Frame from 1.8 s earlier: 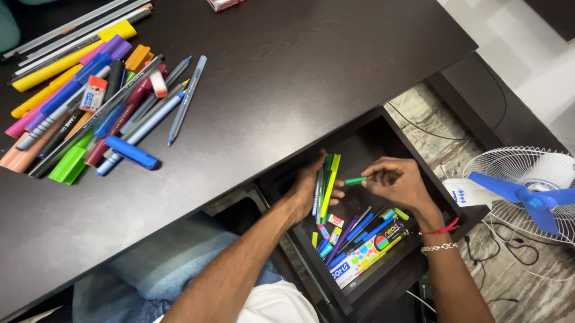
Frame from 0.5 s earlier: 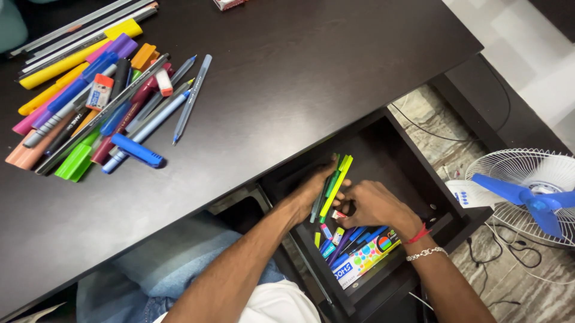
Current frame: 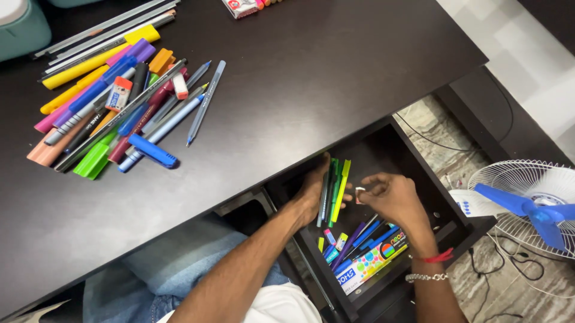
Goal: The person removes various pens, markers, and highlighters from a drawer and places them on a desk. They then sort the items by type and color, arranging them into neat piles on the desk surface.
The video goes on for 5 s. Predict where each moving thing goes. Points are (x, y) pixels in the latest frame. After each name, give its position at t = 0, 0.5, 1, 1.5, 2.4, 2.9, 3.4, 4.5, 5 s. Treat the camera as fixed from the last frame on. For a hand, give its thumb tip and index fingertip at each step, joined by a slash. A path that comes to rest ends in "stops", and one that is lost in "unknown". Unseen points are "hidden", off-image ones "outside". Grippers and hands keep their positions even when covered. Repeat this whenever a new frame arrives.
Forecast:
white eraser with red label: (359, 195) (322, 194) stops
pink eraser: (330, 236) (330, 236) (325, 230) (356, 202) (337, 187) (325, 179) (325, 177) (328, 180) (328, 181)
plain lime eraser: (321, 244) (321, 244) (321, 244) (321, 244) (321, 244) (323, 242) (357, 199) hidden (359, 196)
yellow and teal sharpener: (332, 256) (332, 256) (332, 256) (332, 256) (332, 256) (342, 230) (352, 207) hidden (356, 206)
short blue pen cap: (327, 250) (327, 250) (327, 250) (327, 250) (327, 250) (327, 247) (354, 203) (335, 185) (334, 194)
left hand: (324, 154)/(348, 177) (325, 151)/(345, 177) (338, 161)/(343, 175) (331, 154)/(348, 175) (341, 165)/(349, 175) (333, 154)/(345, 175) (328, 151)/(342, 174) (325, 152)/(344, 178) (347, 177)/(350, 181)
right hand: (361, 195)/(367, 182) (351, 188)/(352, 184) (327, 236)/(336, 225) (360, 199)/(364, 200) (347, 239)/(337, 228) (339, 254)/(322, 238) (361, 214)/(361, 196) (339, 193)/(342, 187) (368, 182)/(374, 177)

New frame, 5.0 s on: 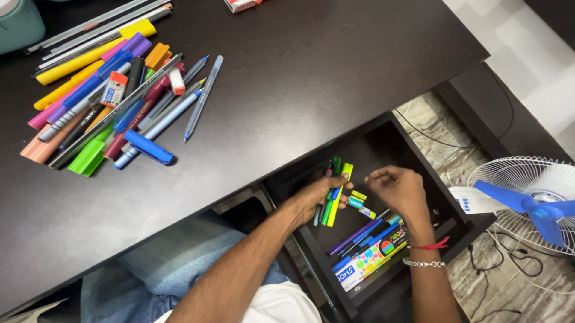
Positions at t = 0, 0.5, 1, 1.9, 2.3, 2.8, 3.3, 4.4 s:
plain lime eraser: (358, 195) (356, 196) (366, 175) hidden hidden (323, 193) hidden (322, 190)
lime eraser with paper sleeve: (367, 213) (367, 213) (367, 213) (367, 213) (367, 213) (367, 213) (367, 213) (337, 203)
yellow and teal sharpener: (356, 203) (356, 203) (356, 203) (356, 203) (356, 202) (351, 183) (334, 188) (334, 181)
left hand: (347, 176)/(350, 180) (338, 159)/(351, 178) (328, 152)/(349, 176) (345, 166)/(351, 182) (348, 175)/(350, 180) (331, 153)/(350, 181) (345, 167)/(352, 182) (334, 155)/(346, 179)
right hand: (368, 181)/(374, 176) (360, 200)/(358, 191) (368, 181)/(368, 168) (376, 178)/(367, 166) (361, 213)/(359, 194) (358, 191)/(355, 172) (367, 179)/(363, 164) (337, 203)/(339, 193)

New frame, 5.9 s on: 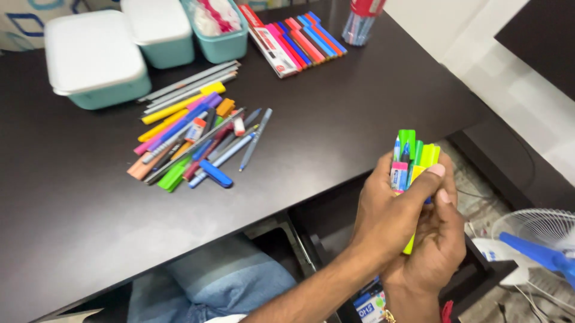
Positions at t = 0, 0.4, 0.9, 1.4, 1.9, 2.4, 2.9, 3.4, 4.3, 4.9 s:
bunch of yellow, green and grey pens: (415, 170) (309, 116) (243, 89) (253, 106) (266, 130) stops
pink eraser: (399, 176) (306, 126) (247, 95) hidden hidden hidden hidden (235, 129) stops
silver striped pencil: hidden hidden hidden hidden hidden hidden hidden hidden (407, 254) (389, 224)
left hand: (437, 170)/(420, 157) (326, 120)/(309, 109) (248, 88)/(218, 72) (238, 91)/(233, 71) (250, 101)/(245, 97) (250, 94)/(246, 90) (254, 86)/(253, 79) (389, 184)/(388, 178) (378, 222)/(375, 216) (370, 228)/(369, 223)
right hand: (448, 196)/(434, 152) (333, 131)/(312, 103) (250, 101)/(238, 90) (261, 103)/(261, 81) (277, 103)/(275, 85) (300, 115)/(295, 99) (336, 125)/(330, 111) (438, 185)/(428, 181) (436, 250)/(427, 234) (414, 220)/(408, 213)

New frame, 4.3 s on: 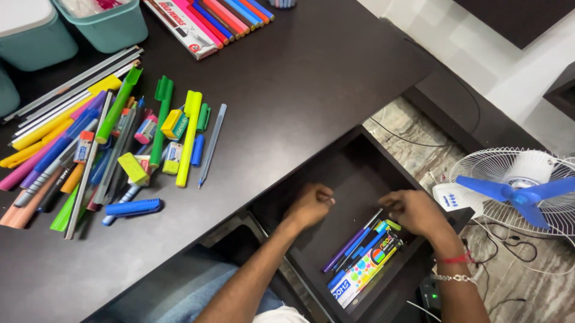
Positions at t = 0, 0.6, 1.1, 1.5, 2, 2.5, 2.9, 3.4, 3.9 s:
silver striped pencil: (367, 226) (345, 200) (341, 183) (325, 188) (336, 188) (344, 188) (353, 193) (322, 212) (312, 222)
purple pen: (344, 249) (344, 249) (328, 234) (328, 184) (326, 187) (326, 193) (329, 196) (328, 203) (322, 208)
blue pen: (357, 243) (357, 243) (357, 243) (357, 243) (357, 243) (357, 243) (357, 243) (357, 243) (349, 231)
left hand: (332, 201)/(329, 194) (326, 208)/(326, 202) (317, 193)/(320, 188) (302, 164)/(326, 174) (323, 179)/(327, 173) (330, 189)/(325, 171) (324, 172)/(330, 186) (327, 188)/(329, 190) (329, 199)/(332, 194)
right hand: (393, 217)/(383, 202) (368, 191)/(361, 185) (341, 218)/(332, 209) (349, 192)/(342, 184) (346, 192)/(342, 183) (360, 195)/(357, 190) (362, 206)/(357, 201) (351, 209)/(348, 203) (361, 231)/(350, 222)

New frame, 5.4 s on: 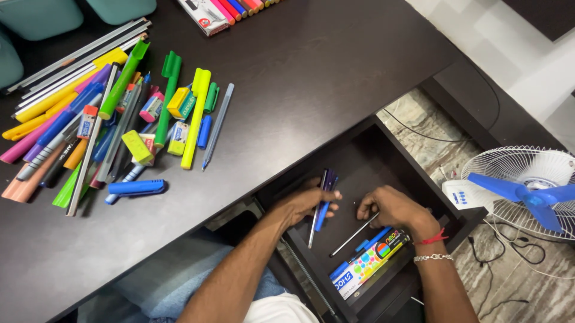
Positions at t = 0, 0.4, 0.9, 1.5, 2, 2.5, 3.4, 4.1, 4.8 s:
silver striped pencil: (354, 234) (357, 197) (362, 195) (319, 210) (318, 209) (321, 212) (316, 209) (322, 215) (317, 209)
blue pen: (377, 238) (377, 238) (377, 238) (377, 238) (361, 234) (348, 218) (327, 209) (335, 216) (328, 208)
light blue pen cap: (361, 246) (361, 246) (361, 246) (361, 246) (361, 246) (361, 246) hidden (337, 196) (331, 191)
left hand: (337, 196)/(334, 190) (334, 182)/(337, 189) (328, 167)/(325, 178) (331, 191)/(333, 189) (331, 173)/(335, 183) (326, 163)/(337, 185) (338, 188)/(335, 192) (328, 163)/(338, 181) (337, 184)/(336, 190)
right hand: (374, 228)/(360, 216) (379, 204)/(375, 199) (369, 202)/(369, 193) (367, 236)/(360, 223) (374, 239)/(365, 228) (344, 212)/(353, 204) (360, 252)/(365, 234) (340, 209)/(349, 201) (351, 267)/(347, 251)

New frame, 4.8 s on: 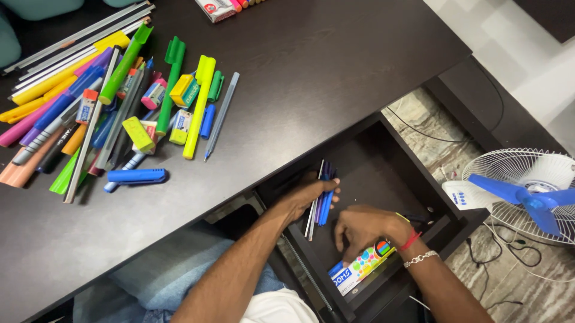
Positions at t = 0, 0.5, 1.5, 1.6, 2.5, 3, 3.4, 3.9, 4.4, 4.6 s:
silver striped pencil: (314, 202) (315, 203) (319, 205) (319, 205) (318, 209) (318, 206) (318, 205) (321, 213) stops
purple pen: (322, 195) (322, 199) (328, 196) (327, 196) (327, 204) (326, 201) (326, 198) (330, 206) (331, 209) hidden
blue pen: (324, 205) (326, 206) (330, 206) (330, 207) (331, 210) (330, 207) (329, 206) (333, 214) (337, 214) (334, 209)
silver striped pencil: (316, 205) (317, 207) (322, 208) (322, 208) (321, 212) (321, 210) (320, 208) (324, 215) stops
blue pen: (328, 205) (331, 205) (336, 206) (336, 207) (336, 210) (335, 207) (334, 203) (339, 214) (342, 212) (339, 207)
dark blue pen cap: (336, 268) (335, 240) (321, 207) (321, 207) (317, 196) (315, 201) (315, 200) (320, 199) (321, 204) hidden
yellow and teal sharpener: (389, 221) (389, 221) (389, 221) (387, 216) (339, 190) (331, 192) (332, 188) (337, 191) (338, 190) hidden
plain lime eraser: (402, 218) (402, 218) (402, 218) (402, 218) (402, 218) (402, 218) (398, 217) (342, 202) (330, 196) (330, 196)
left hand: (337, 181)/(337, 187) (329, 161)/(334, 177) (334, 210)/(336, 182) (332, 208)/(337, 182) (335, 167)/(340, 183) (338, 185)/(342, 191) (338, 179)/(341, 189) (333, 162)/(345, 186) (345, 173)/(350, 192) (343, 178)/(346, 189)
right hand: (350, 265)/(346, 249) (353, 243)/(343, 237) (381, 220)/(391, 207) (384, 229)/(389, 211) (341, 205)/(339, 177) (388, 204)/(386, 192) (392, 211)/(387, 201) (350, 198)/(348, 192) (375, 165)/(378, 160) (394, 171)/(397, 170)

